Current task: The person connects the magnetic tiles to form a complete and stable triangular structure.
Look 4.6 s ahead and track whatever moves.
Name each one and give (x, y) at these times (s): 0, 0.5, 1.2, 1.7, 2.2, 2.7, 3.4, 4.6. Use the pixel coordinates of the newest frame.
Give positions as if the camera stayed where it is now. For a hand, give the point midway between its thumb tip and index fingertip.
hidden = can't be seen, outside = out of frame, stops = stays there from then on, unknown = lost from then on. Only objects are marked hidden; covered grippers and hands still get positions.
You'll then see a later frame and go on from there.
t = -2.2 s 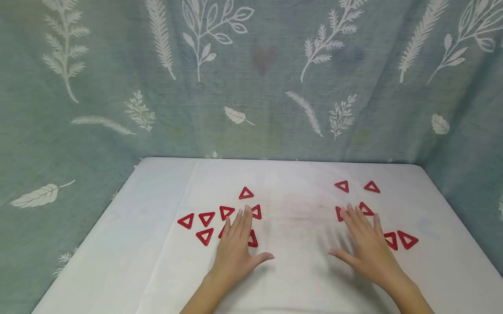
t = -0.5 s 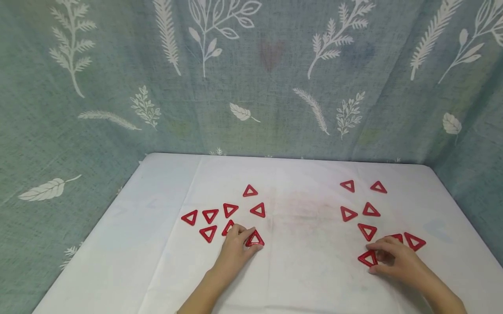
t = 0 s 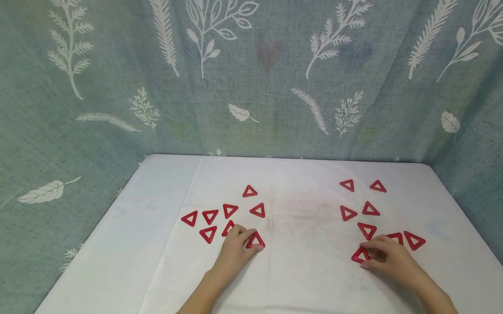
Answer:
red triangular magnetic tile with yellow back: (255, 241) (256, 242) (260, 242) (264, 241) (273, 238) (278, 237) (286, 236) (291, 234)
red triangular magnetic tile: (362, 256) (355, 253) (340, 246) (333, 243) (326, 241) (321, 239) (316, 237) (306, 234)
left hand: (250, 238) (251, 239) (254, 240) (259, 240) (267, 237) (273, 236) (279, 235) (284, 233)
right hand: (350, 254) (342, 252) (327, 245) (320, 243) (315, 240) (309, 238) (307, 237) (298, 234)

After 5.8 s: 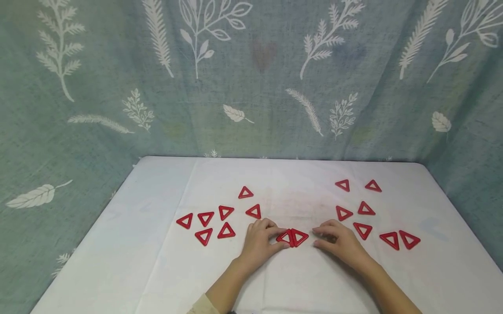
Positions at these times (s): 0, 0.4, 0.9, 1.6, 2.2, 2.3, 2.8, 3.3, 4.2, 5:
red triangular magnetic tile with yellow back: (362, 230) (362, 230) (362, 230) (362, 230) (363, 230) (363, 229) (353, 234) (345, 235) (332, 236) (319, 239)
right hand: (303, 237) (316, 233) (338, 230) (353, 228) (348, 230) (347, 229) (339, 233) (336, 235) (323, 237) (308, 240)

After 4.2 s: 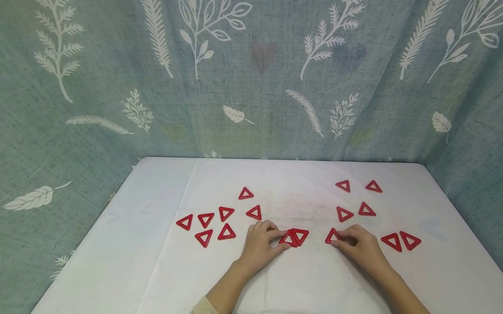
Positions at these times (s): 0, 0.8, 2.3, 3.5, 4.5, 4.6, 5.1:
red triangular magnetic tile with yellow back: (333, 237) (319, 241) (311, 243) (311, 246) (312, 249) stops
red triangular magnetic tile with yellow back: (343, 214) (343, 214) (343, 214) (343, 213) (327, 219) (326, 220) (315, 226)
right hand: (324, 238) (309, 241) (306, 242) (337, 217) (322, 219) (320, 220) (309, 225)

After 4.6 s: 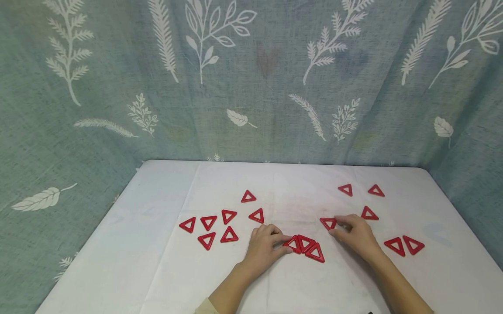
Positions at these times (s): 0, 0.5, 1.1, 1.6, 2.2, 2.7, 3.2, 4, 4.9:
red triangular magnetic tile with yellow back: (315, 253) (315, 256) (316, 260) (315, 260) (307, 260) (307, 260) (304, 259) (298, 258) (298, 258)
red triangular magnetic tile with yellow back: (329, 223) (317, 230) (315, 235) (313, 239) (312, 239) (313, 240) (312, 241) (311, 239) (305, 237)
right hand: (323, 224) (312, 229) (308, 234) (306, 236) (306, 239) (308, 240) (305, 241) (304, 240) (296, 239)

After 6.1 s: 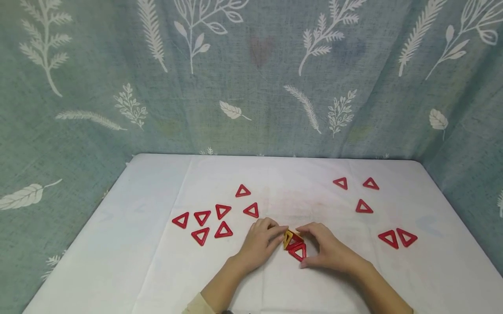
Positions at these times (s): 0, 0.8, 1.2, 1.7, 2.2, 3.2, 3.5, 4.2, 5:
red triangular magnetic tile with yellow back: (288, 239) (289, 242) (289, 241) (289, 241) (291, 241) (292, 222) (292, 213) (292, 197) (290, 184)
red triangular magnetic tile with yellow back: (299, 252) (304, 241) (303, 239) (299, 237) (298, 238) (295, 218) (295, 209) (295, 194) (292, 181)
red triangular magnetic tile with yellow back: (296, 235) (290, 234) (289, 233) (289, 234) (291, 234) (289, 217) (290, 208) (290, 193) (287, 180)
left hand: (277, 232) (276, 239) (276, 239) (276, 239) (277, 241) (277, 222) (278, 213) (277, 197) (275, 185)
right hand: (288, 246) (298, 240) (297, 239) (292, 236) (288, 238) (288, 223) (289, 214) (287, 197) (286, 184)

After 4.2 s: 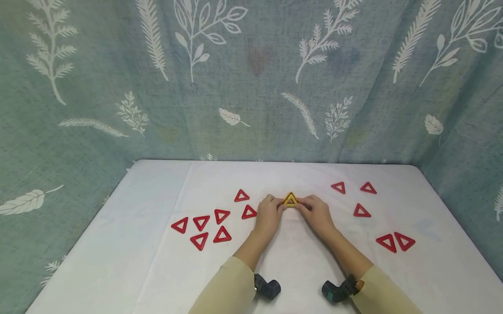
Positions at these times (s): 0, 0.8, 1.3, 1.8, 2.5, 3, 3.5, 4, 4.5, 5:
red triangular magnetic tile with yellow back: (291, 201) (288, 189) stops
red triangular magnetic tile with yellow back: (293, 199) (291, 186) stops
red triangular magnetic tile with yellow back: (288, 198) (286, 185) stops
red triangular magnetic tile: (248, 213) (248, 213) (248, 213) (248, 213) (249, 213) (249, 213) (251, 215) (255, 217) (261, 222) (267, 225)
red triangular magnetic tile: (362, 211) (362, 211) (362, 211) (362, 211) (362, 211) (363, 211) (361, 212) (346, 217) (338, 219) (325, 224)
left hand: (276, 202) (274, 190) (272, 195) (266, 205) (251, 214) (239, 211) (240, 213) (244, 216) (250, 222) (256, 224)
right hand: (286, 202) (285, 189) (287, 194) (292, 204) (318, 210) (345, 206) (346, 210) (336, 216) (328, 217) (315, 221)

